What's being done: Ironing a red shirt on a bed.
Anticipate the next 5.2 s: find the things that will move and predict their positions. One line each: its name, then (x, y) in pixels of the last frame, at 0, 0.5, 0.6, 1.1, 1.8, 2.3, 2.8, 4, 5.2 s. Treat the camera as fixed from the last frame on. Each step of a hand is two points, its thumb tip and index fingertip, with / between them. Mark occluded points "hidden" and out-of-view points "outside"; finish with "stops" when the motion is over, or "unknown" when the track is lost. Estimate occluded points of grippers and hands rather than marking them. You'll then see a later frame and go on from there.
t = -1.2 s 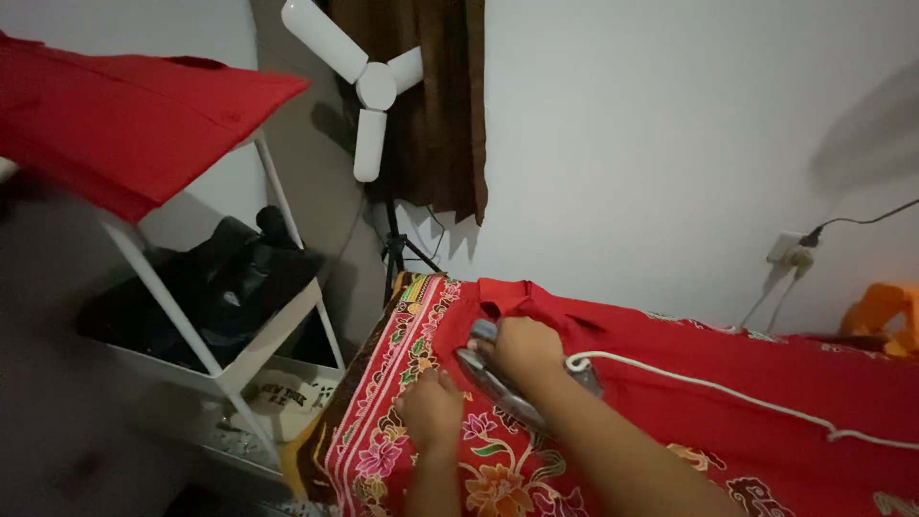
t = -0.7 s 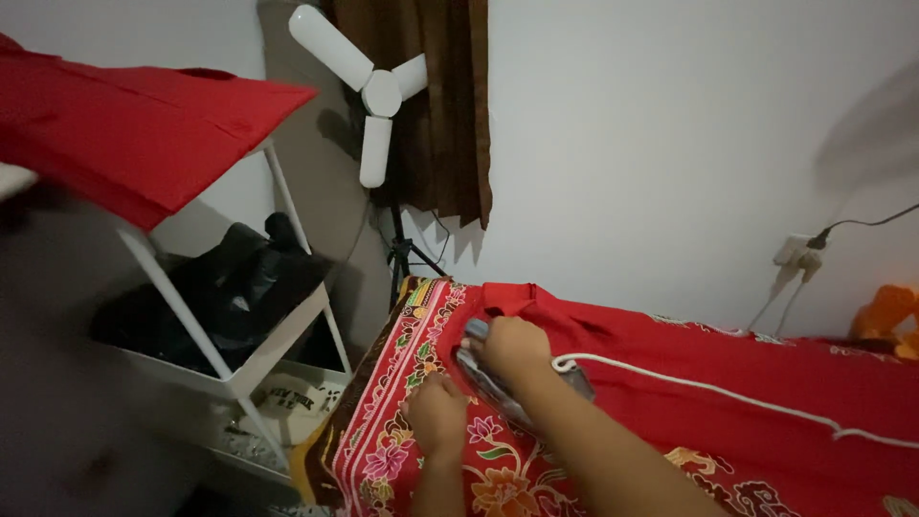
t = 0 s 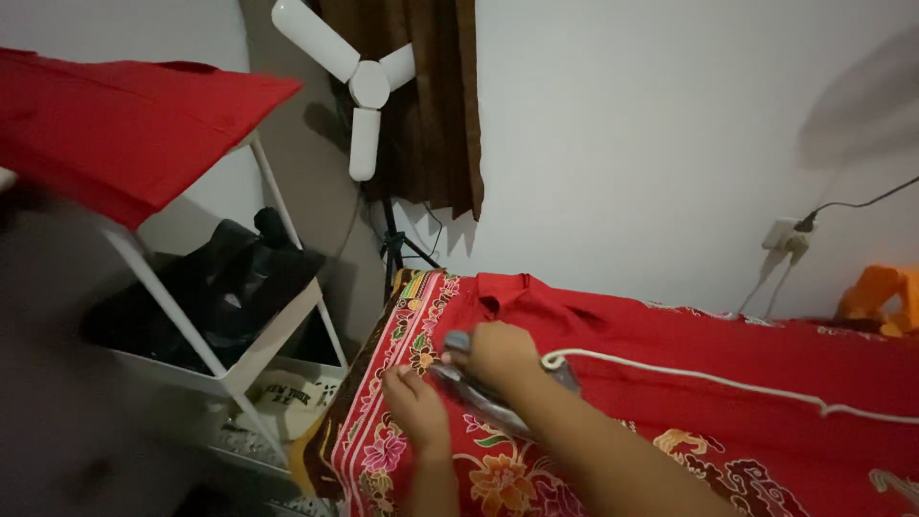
grey electric iron: (500, 385) (562, 391) (579, 392) (523, 362) (529, 357) (610, 372) (643, 382) (664, 414) (724, 391)
left hand: (405, 366)/(409, 368) (436, 355)/(425, 366) (452, 365)/(437, 376) (448, 369)/(438, 374) (446, 370)/(436, 373) (446, 369)/(435, 370) (447, 371)/(439, 376) (574, 367)/(545, 335) (578, 371)/(555, 348)
right hand: (442, 362)/(481, 355) (518, 352)/(558, 353) (531, 355)/(567, 355) (472, 330)/(504, 331) (477, 320)/(509, 325) (556, 330)/(592, 340) (595, 337)/(628, 348) (613, 372)/(646, 378) (692, 337)/(720, 360)

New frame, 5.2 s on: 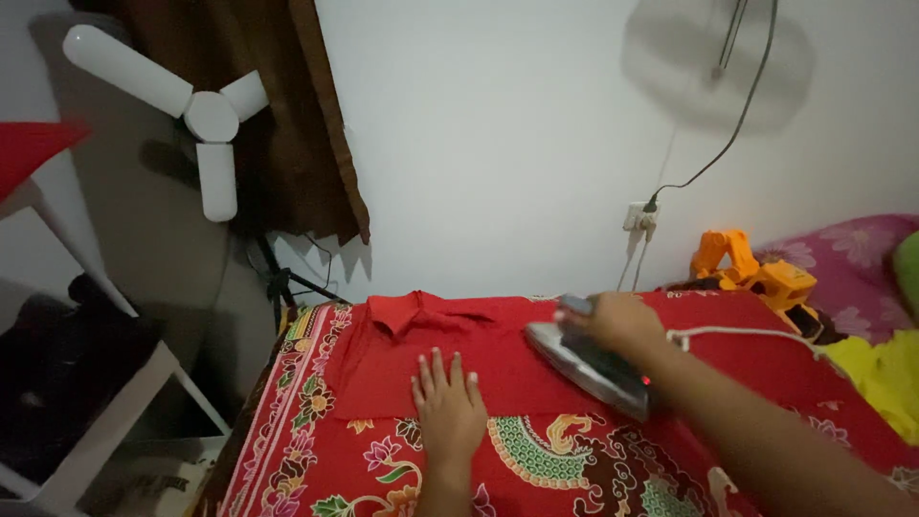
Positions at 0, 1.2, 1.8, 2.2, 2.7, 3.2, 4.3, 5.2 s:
grey electric iron: (592, 359) (656, 409) (670, 357) (665, 341) (807, 355) (677, 401) (823, 405) (724, 342)
left hand: (469, 372)/(447, 353) (481, 378)/(449, 353) (493, 377)/(466, 347) (603, 385)/(581, 352) (601, 383)/(573, 353) (567, 359)/(553, 346) (591, 375)/(566, 345) (595, 378)/(565, 344)
right hand: (557, 316)/(587, 332) (617, 374)/(647, 380) (636, 331)/(663, 329) (627, 296)/(646, 311) (771, 303)/(814, 316) (643, 392)/(660, 371) (777, 362)/(817, 370) (675, 312)/(708, 310)

